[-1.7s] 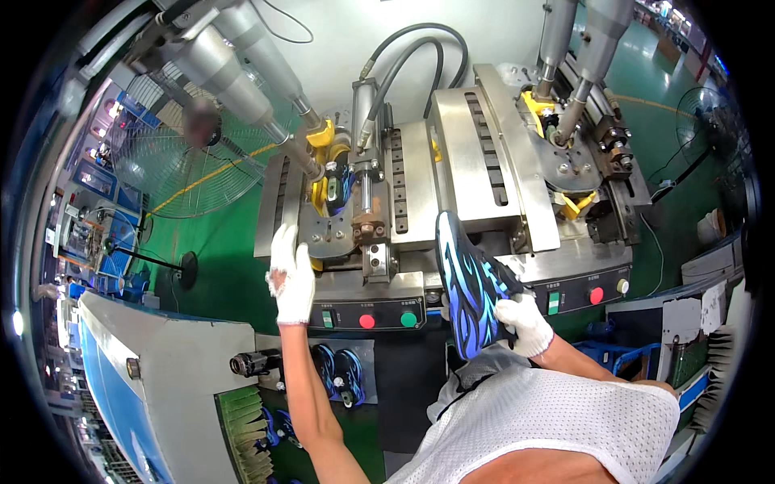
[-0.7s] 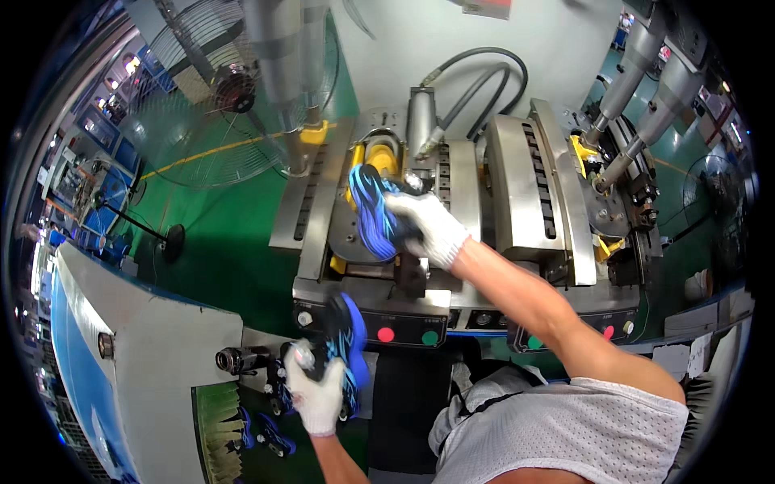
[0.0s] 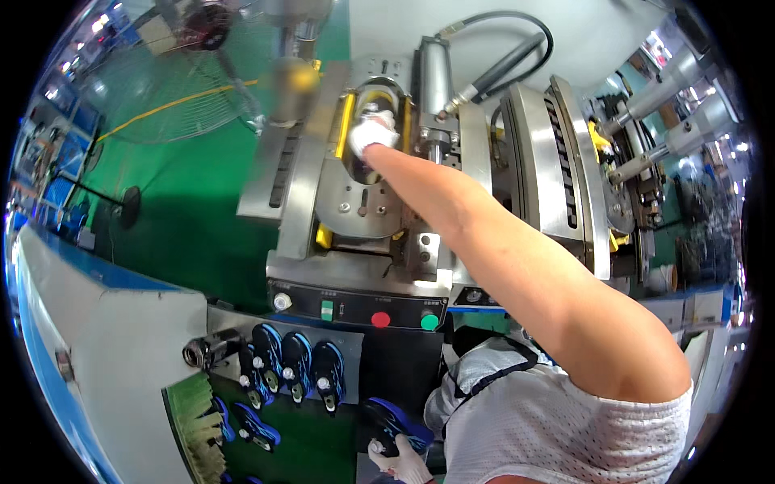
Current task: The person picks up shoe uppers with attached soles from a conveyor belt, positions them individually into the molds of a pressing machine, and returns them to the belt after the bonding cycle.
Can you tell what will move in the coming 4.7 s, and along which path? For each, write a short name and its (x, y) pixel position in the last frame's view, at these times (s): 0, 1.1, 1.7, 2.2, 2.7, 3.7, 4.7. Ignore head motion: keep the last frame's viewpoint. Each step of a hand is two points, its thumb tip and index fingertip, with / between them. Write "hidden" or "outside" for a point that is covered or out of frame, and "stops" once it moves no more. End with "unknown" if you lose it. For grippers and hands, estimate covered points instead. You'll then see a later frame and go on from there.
black and blue sneaker: (373, 136) (340, 203) hidden hidden hidden hidden hidden
black and blue sneaker: (397, 427) outside (322, 479) (583, 451) (670, 420) hidden (652, 464)
black and blue sneaker: (328, 374) (328, 374) (358, 407) (587, 446) (646, 444) hidden hidden
black and blue sneaker: hidden outside outside outside outside outside (387, 348)
left hand: (399, 439)/(376, 442) outside (326, 468)/(311, 467) (534, 424)/(533, 405) (638, 399)/(652, 379) outside (429, 470)/(419, 470)
right hand: (359, 126)/(370, 120) (371, 369)/(369, 321) (365, 401)/(369, 390) (566, 443)/(568, 427) (628, 431)/(629, 441) (536, 417)/(534, 410) (452, 472)/(460, 430)

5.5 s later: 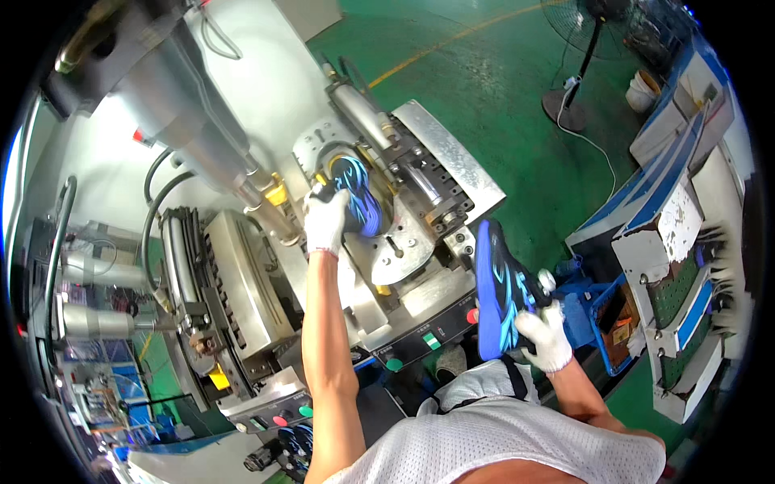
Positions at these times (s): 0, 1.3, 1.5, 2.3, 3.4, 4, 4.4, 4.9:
black and blue sneaker: (352, 196) (331, 433) stops
black and blue sneaker: (509, 292) hidden hidden hidden hidden hidden hidden (269, 276)
black and blue sneaker: (335, 481) (335, 481) (335, 481) (381, 459) (348, 432) (326, 459) (336, 459) (336, 413)
left hand: (346, 198)/(324, 194) (341, 438)/(324, 436) (329, 474)/(319, 478) (371, 479)/(355, 470) (380, 477)/(381, 475) (404, 464)/(396, 467) (399, 465)/(395, 467) (382, 465)/(368, 466)
right hand: (515, 317)/(509, 280) (416, 342)/(387, 316) (426, 367)/(399, 343) (357, 460)/(359, 464) (401, 413)/(358, 394) (360, 439)/(342, 405) (368, 449)/(353, 420) (354, 422)/(336, 411)

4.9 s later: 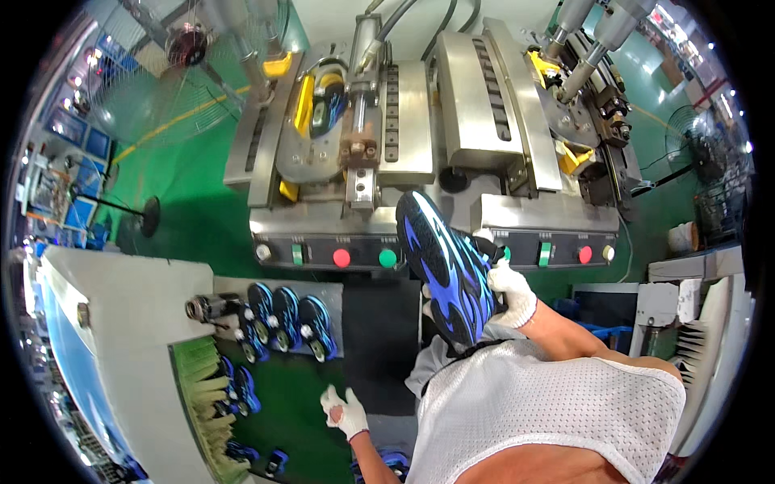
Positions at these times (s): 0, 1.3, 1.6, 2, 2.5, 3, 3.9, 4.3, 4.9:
black and blue sneaker: (327, 106) (340, 353) (367, 360) (366, 358) (394, 407) (349, 430) (542, 373) (678, 366) (697, 356)
black and blue sneaker: (316, 327) (316, 327) (316, 327) (316, 327) (316, 327) (316, 327) (554, 384) (658, 422) (689, 403)
black and blue sneaker: (446, 269) (329, 113) (357, 102) (332, 116) (311, 104) (311, 104) hidden hidden hidden
left hand: (350, 392)/(331, 387) (334, 362)/(320, 363) (363, 368)/(352, 373) (366, 368)/(354, 375) (391, 417)/(385, 425) (352, 434)/(345, 438) (505, 364)/(496, 344) (663, 359)/(674, 334) (642, 367)/(648, 356)
right hand: (488, 279)/(441, 269) (321, 95)/(324, 95) (356, 99)/(362, 95) (322, 104)/(328, 102) (290, 182)/(289, 133) (329, 335)/(328, 286) (541, 390)/(547, 365) (639, 422)/(645, 428) (674, 382)/(682, 383)

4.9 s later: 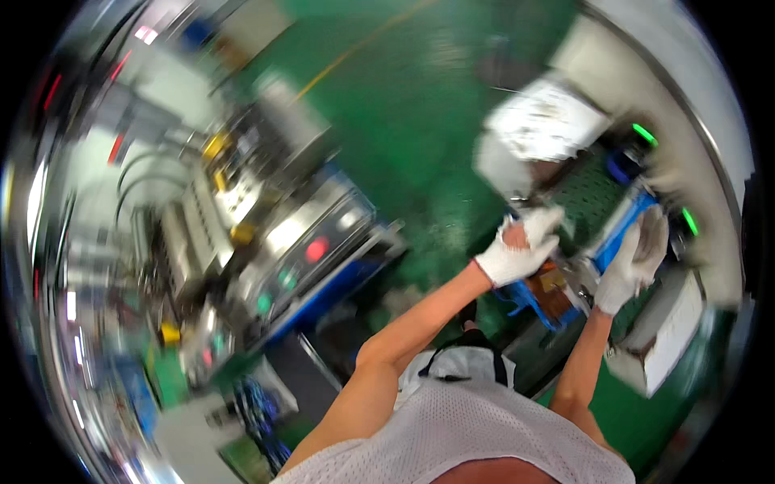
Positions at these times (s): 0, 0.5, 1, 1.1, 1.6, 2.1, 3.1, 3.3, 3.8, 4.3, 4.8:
black and blue sneaker: hidden hidden hidden hidden hidden (237, 185) (299, 391) (313, 421) (277, 385) (277, 394) (277, 394)
black and blue sneaker: outside outside outside outside (255, 402) (302, 288) (250, 166) (264, 147) hidden hidden hidden
black and blue sneaker: (299, 451) (299, 451) (299, 451) (299, 451) (299, 451) (299, 451) (299, 451) (299, 451) (299, 451) (309, 449) (300, 430)
left hand: (551, 242)/(553, 219) (327, 468)/(331, 468) outside outside (259, 406)/(249, 399) (230, 199)/(216, 201) (301, 406)/(290, 400) (318, 425)/(308, 432) (289, 385)/(276, 390) (317, 449)/(307, 453) (291, 428)/(288, 417)
right hand: (629, 222)/(651, 208) (367, 331)/(366, 312) (356, 320)/(353, 299) (322, 355)/(318, 341) (286, 412)/(265, 392) (320, 310)/(324, 281) (253, 174)/(266, 166) (261, 158)/(275, 146) (311, 303)/(277, 272) (347, 326)/(323, 292) (295, 414)/(300, 411)

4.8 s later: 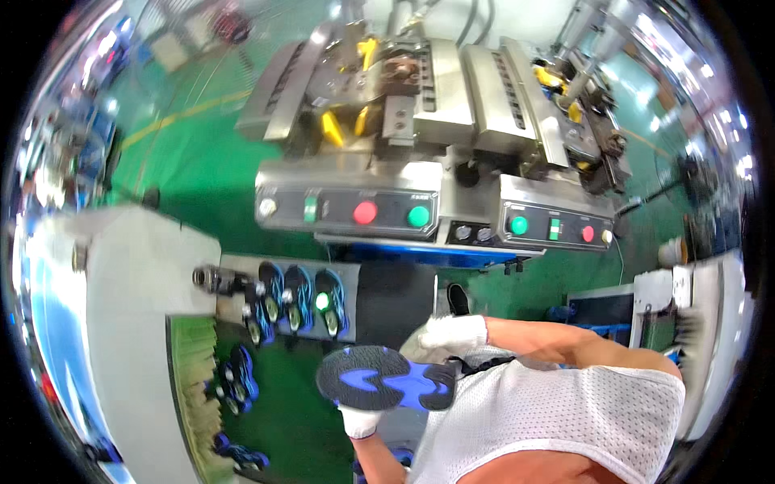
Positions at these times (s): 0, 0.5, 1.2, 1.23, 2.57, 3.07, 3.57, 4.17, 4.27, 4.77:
black and blue sneaker: hidden hidden (361, 44) (361, 44) (337, 97) (311, 140) (368, 340) (381, 404) (364, 416) (322, 450)
black and blue sneaker: (387, 379) (514, 200) (506, 174) (504, 175) (513, 182) (381, 89) (361, 98) (338, 89) stops
left hand: (386, 372)/(372, 353) (431, 280)/(409, 267) (448, 277)/(428, 262) (445, 278)/(426, 264) (340, 98)/(317, 91) (303, 189)/(269, 177) (391, 348)/(365, 357) (395, 406)/(381, 421) (382, 414)/(369, 427) (341, 448)/(333, 455)
right hand: (419, 357)/(401, 354) (542, 217)/(486, 208) (547, 187)/(496, 171) (546, 188)/(496, 172) (529, 210)/(510, 187) (393, 93)/(389, 94) (362, 86)/(368, 85) (401, 248)/(389, 201) (419, 257)/(400, 219) (322, 315)/(339, 303)

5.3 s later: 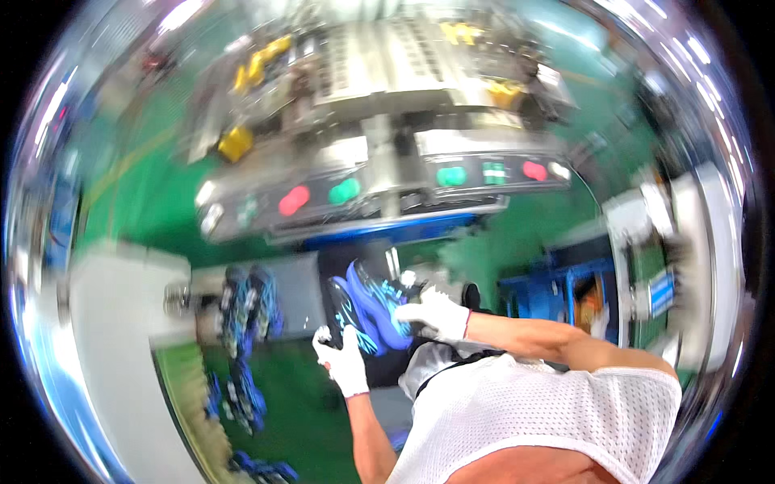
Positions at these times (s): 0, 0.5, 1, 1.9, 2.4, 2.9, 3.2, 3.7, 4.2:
black and blue sneaker: (383, 302) (623, 298) (656, 289) hidden hidden hidden hidden (705, 266) hidden
black and blue sneaker: (352, 317) (669, 284) (705, 240) hidden hidden hidden hidden (692, 220) hidden
black and blue sneaker: hidden hidden hidden hidden hidden hidden hidden (419, 84) (372, 106)
black and blue sneaker: (266, 469) (266, 469) (266, 469) (266, 469) outside outside (284, 439) (511, 233) (569, 155)
left hand: (347, 332)/(323, 333) (590, 269)/(580, 244) (647, 246)/(645, 223) (339, 453)/(337, 453) outside (325, 476)/(326, 483) (320, 417)/(309, 417) (350, 187)/(318, 151) (368, 106)/(340, 102)
right hand: (394, 315)/(400, 311) (609, 311)/(601, 313) (652, 287)/(660, 300) (423, 319)/(408, 294) (392, 338)/(378, 314) (352, 409)/(336, 385) (342, 429)/(316, 403) (517, 257)/(467, 231) (549, 225)/(530, 204)

